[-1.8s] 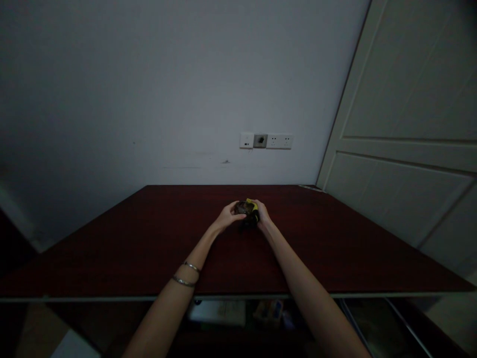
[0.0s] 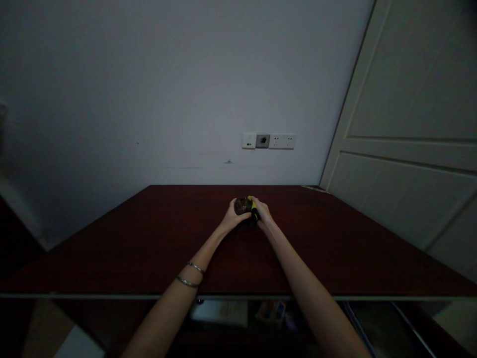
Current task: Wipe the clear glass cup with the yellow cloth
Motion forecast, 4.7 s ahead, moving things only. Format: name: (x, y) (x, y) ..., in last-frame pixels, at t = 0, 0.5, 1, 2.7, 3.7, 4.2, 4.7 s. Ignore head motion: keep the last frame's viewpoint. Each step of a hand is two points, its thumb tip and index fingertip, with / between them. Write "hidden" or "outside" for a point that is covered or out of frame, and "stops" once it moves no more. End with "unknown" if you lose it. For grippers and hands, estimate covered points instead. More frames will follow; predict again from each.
clear glass cup: (243, 206) (244, 206) hidden (240, 206) (237, 212) (238, 215) (234, 213)
yellow and black cloth: (254, 209) (255, 209) (255, 209) (258, 208) (246, 200) (245, 209) (244, 213)
right hand: (252, 198)/(249, 199) (257, 199)/(253, 201) (256, 198)/(253, 201) (261, 197)/(258, 199) (239, 196)/(236, 189) (236, 205)/(229, 200) (239, 209)/(234, 205)

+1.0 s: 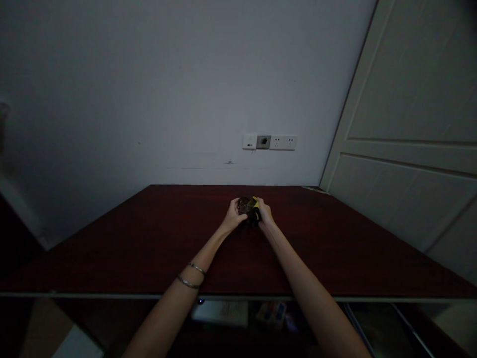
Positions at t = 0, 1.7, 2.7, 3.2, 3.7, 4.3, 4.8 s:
clear glass cup: hidden (241, 206) (238, 212) (238, 215) (235, 213) (231, 210) (236, 211)
yellow and black cloth: (256, 210) (259, 209) (247, 200) (246, 209) (245, 214) (236, 217) (256, 205)
right hand: (257, 198)/(254, 202) (262, 197)/(259, 199) (240, 196)/(237, 190) (237, 205)/(230, 201) (240, 209)/(235, 205) (232, 215)/(230, 206) (255, 194)/(250, 189)

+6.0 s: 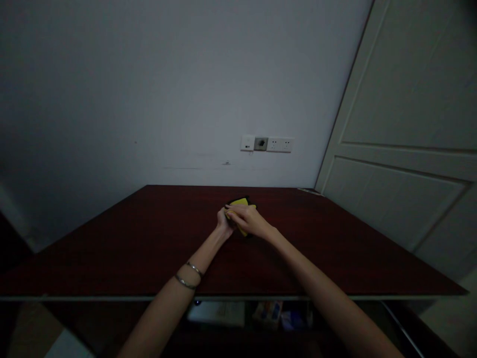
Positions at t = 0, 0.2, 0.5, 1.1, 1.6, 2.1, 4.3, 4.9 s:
yellow and black cloth: (241, 213) (242, 214) (251, 214) (264, 211) (258, 211) (253, 210) (251, 198) (243, 208)
right hand: (231, 216)/(224, 214) (236, 218)/(229, 218) (253, 202)/(247, 203) (270, 195)/(264, 197) (262, 200)/(256, 199) (260, 194)/(251, 191) (255, 196)/(247, 184) (239, 210)/(233, 207)

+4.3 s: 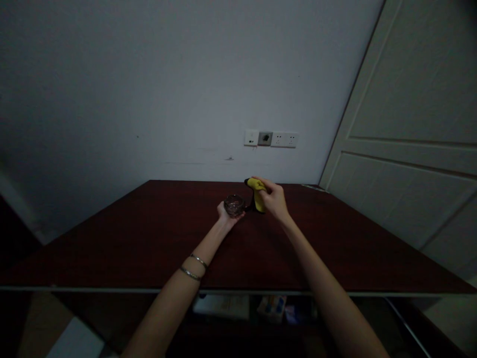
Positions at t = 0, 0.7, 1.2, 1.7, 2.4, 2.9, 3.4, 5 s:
yellow and black cloth: (256, 194) (248, 204) (241, 206) (247, 208) (239, 201) (240, 212) (263, 202) (254, 207)
left hand: (227, 201)/(237, 199) (238, 204)/(247, 208) (228, 205)/(233, 205) (229, 205)/(239, 204) (234, 205)/(242, 207) (233, 204)/(240, 203) unknown
right hand: (260, 192)/(252, 179) (243, 206)/(237, 202) (241, 209)/(234, 204) (243, 201)/(239, 198) (238, 202)/(234, 199) (241, 216)/(232, 214) (260, 199)/(253, 194) (252, 194)/(249, 194)

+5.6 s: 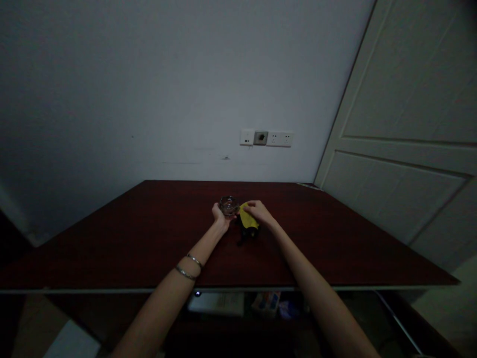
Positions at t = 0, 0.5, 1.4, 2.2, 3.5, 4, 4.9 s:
clear glass cup: (228, 206) (227, 206) (230, 204) (237, 197) (295, 210) (292, 213) (292, 215)
left hand: (221, 203)/(232, 200) (219, 203)/(232, 200) (222, 201)/(232, 197) (238, 208)/(238, 197) (298, 221)/(288, 205) (296, 225)/(286, 209) (295, 226)/(285, 210)
right hand: (245, 209)/(242, 209) (243, 211)/(240, 207) (231, 216)/(239, 193) (241, 206)/(247, 189) (301, 219)/(297, 202) (300, 223)/(294, 205) (299, 223)/(295, 205)

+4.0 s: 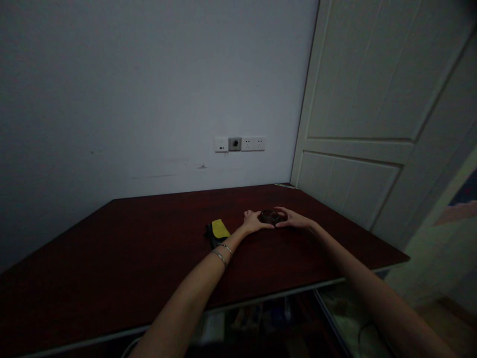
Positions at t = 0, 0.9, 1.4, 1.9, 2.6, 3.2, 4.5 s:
left hand: (275, 228)/(265, 213) (274, 230)/(264, 214) (268, 223)/(253, 206) (204, 207)/(201, 206) (194, 222)/(192, 218) (195, 222)/(192, 221) (228, 233)/(228, 232)
right hand: (278, 226)/(272, 207) (277, 226)/(273, 208) (280, 212)/(279, 197) (244, 199)/(242, 190) (228, 221)/(224, 217) stops

